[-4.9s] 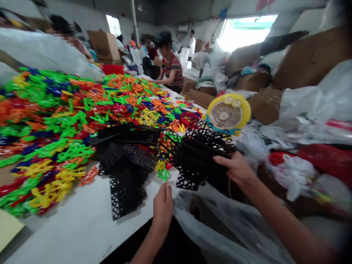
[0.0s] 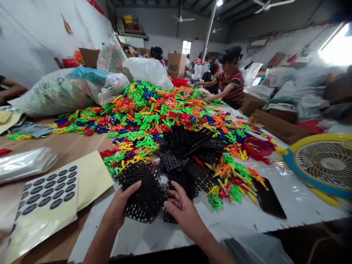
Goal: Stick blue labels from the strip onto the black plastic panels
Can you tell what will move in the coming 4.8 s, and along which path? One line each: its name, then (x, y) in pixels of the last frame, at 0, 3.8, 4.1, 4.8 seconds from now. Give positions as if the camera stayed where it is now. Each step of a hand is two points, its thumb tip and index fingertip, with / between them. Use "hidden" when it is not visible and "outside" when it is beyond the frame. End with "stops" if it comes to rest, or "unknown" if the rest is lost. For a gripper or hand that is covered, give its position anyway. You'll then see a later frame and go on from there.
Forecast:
translucent plastic bag: (250, 249) outside outside outside
left hand: (142, 181)/(142, 178) outside/(263, 258) outside/(259, 253) (280, 256)/(271, 230)

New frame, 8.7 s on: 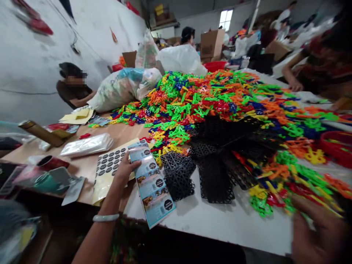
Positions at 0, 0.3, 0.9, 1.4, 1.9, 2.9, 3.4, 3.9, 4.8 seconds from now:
stack of blue label strips: (151, 183) (147, 181) (141, 187) (141, 193) (140, 193) (124, 190) (132, 193) (147, 174) (138, 184)
smaller stack of blue label strips: hidden hidden hidden hidden hidden hidden hidden (105, 189) (97, 191)
left hand: (145, 161)/(139, 150) (141, 158)/(136, 152) (130, 176)/(133, 173) (124, 180)/(131, 179) (122, 182)/(125, 189) (97, 177)/(114, 177) (108, 178)/(116, 179) (100, 176)/(95, 175) (128, 173)/(124, 181)

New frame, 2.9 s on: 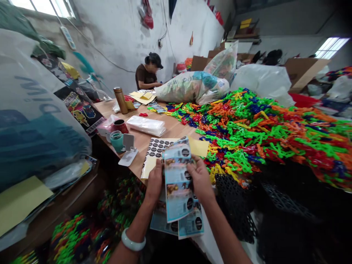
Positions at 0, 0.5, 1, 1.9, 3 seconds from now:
stack of blue label strips: (181, 187) (181, 192) (201, 183) (190, 188) (193, 190)
left hand: (162, 161)/(170, 167) (168, 166)/(169, 169) (156, 158)/(150, 154) (186, 171)/(176, 176) (183, 168)/(183, 171)
right hand: (187, 163)/(189, 156) (190, 176)/(195, 172) (207, 171)/(211, 172) (201, 177)/(204, 176) (208, 176)/(211, 174)

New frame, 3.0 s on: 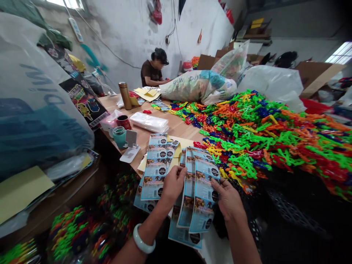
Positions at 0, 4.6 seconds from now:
right hand: (212, 179)/(214, 177) (193, 228)/(188, 219)

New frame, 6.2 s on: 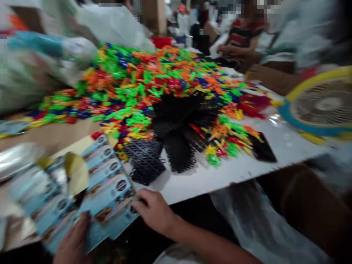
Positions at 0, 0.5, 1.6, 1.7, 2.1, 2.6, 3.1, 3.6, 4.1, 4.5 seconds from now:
stack of blue label strips: (110, 189) (101, 191) (93, 195) (92, 196) (94, 195) (93, 198) (91, 200) (92, 198) (91, 198) (103, 195)
single blue label: hidden hidden hidden hidden hidden hidden hidden hidden (107, 224) (113, 185)
left hand: (98, 214)/(96, 210) (100, 206)/(107, 198) (87, 208)/(99, 215) (90, 207)/(96, 221) (98, 206)/(101, 221) (98, 207)/(99, 223) (96, 208)/(99, 222) (96, 208)/(98, 223) (92, 207)/(103, 216) (94, 210)/(100, 217)
right hand: (132, 203)/(132, 208) (134, 192)/(130, 190) (107, 207)/(102, 210) (105, 209)/(100, 211) (106, 211)/(104, 213) (105, 214)/(101, 216) (106, 213)/(98, 218) (107, 214)/(100, 221) (102, 216)/(96, 224) (123, 163)/(124, 164)

